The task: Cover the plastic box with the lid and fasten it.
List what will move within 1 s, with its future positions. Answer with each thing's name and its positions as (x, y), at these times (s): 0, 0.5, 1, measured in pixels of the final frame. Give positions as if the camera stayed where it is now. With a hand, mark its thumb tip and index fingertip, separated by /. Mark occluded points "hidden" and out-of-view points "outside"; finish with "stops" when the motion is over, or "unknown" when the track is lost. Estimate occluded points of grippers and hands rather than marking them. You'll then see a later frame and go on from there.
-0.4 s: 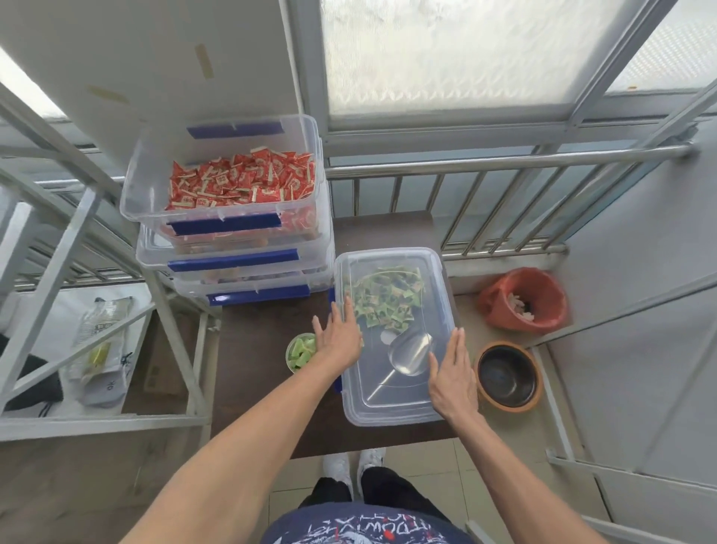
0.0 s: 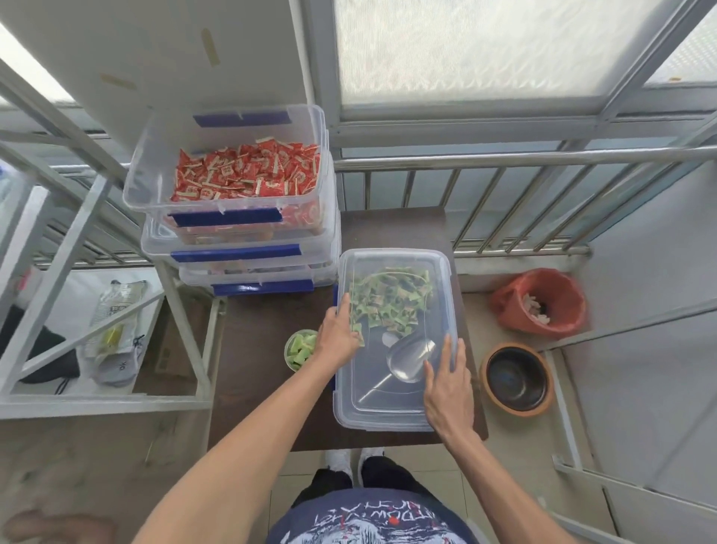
left hand: (354, 335)/(343, 293) (352, 337)/(345, 294) (329, 355)/(319, 322)

